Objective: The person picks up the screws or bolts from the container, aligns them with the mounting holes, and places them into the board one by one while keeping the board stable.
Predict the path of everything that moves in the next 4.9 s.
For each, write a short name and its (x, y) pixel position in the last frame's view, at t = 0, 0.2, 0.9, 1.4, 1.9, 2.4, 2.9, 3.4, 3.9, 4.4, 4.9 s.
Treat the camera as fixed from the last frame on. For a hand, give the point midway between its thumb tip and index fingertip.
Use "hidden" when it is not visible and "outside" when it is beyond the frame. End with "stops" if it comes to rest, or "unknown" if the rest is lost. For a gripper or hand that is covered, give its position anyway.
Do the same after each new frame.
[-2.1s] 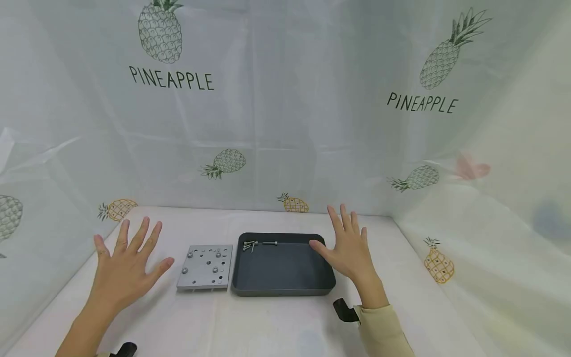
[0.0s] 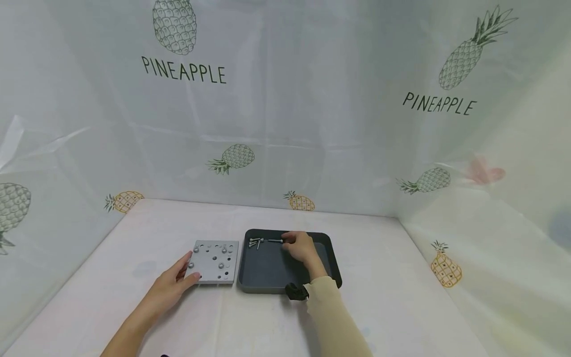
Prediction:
long silver bolt: (276, 241) (276, 240) (276, 243) (277, 245) (272, 242) (251, 234) (219, 238) (208, 240) (203, 241) stops
right hand: (284, 244) (283, 245) (282, 247) (284, 245) (276, 240) (251, 232) (219, 235) (207, 235) (202, 237) stops

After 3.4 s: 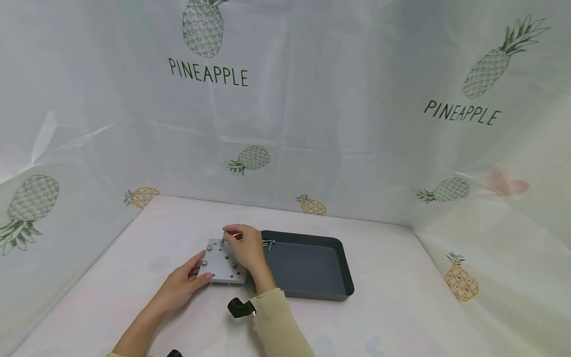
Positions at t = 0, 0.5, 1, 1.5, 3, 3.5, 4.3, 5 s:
right hand: (222, 235) (217, 236) (215, 237) (213, 237) (272, 234) (274, 245) (266, 248) (265, 244)

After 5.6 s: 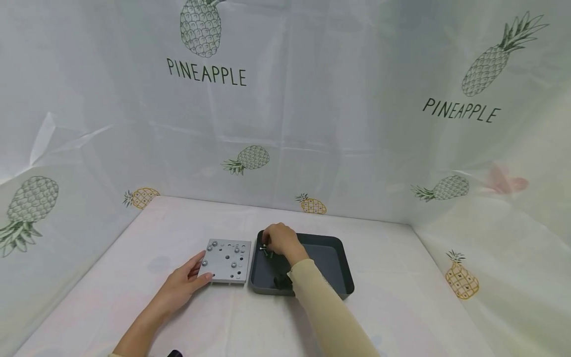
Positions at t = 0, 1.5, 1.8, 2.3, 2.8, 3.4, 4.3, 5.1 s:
small silver screw: (265, 246) (244, 237) (237, 238) (231, 241) stops
right hand: (265, 248) (242, 239) (235, 240) (229, 244) (228, 243) (226, 244) (228, 246) (248, 238)

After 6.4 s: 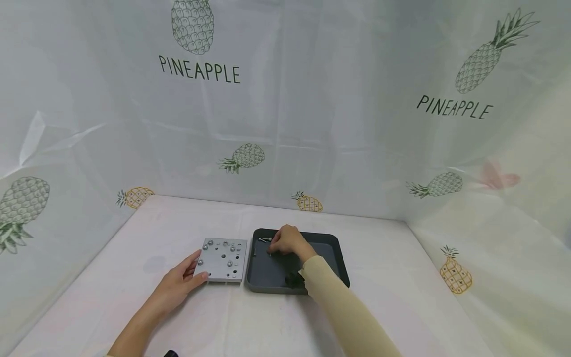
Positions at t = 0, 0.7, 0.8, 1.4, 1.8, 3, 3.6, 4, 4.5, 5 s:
small silver screw: (269, 251) (272, 249) (272, 249) (271, 247) (266, 243) (242, 242) (240, 243) stops
right hand: (271, 253) (273, 251) (273, 251) (270, 248) (265, 244) (241, 243) (239, 246) (241, 247) (261, 249) (260, 254)

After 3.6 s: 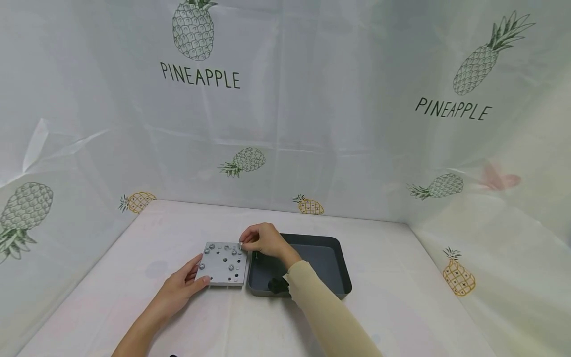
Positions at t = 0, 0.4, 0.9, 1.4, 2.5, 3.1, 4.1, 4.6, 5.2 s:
right hand: (240, 249) (242, 250) (262, 252) (261, 257) (263, 263) (262, 265) (261, 265) (263, 262) (260, 254)

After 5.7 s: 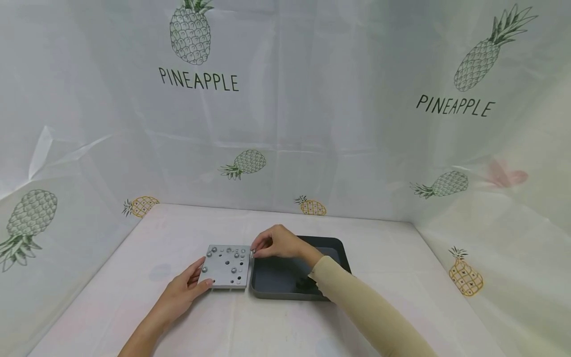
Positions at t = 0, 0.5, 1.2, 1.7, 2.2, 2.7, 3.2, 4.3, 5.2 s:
small silver screw: (252, 254) (244, 258) (240, 260) stops
right hand: (253, 258) (243, 262) (240, 264) (242, 265) (266, 244) (278, 250) (276, 251) (275, 251) (264, 247)

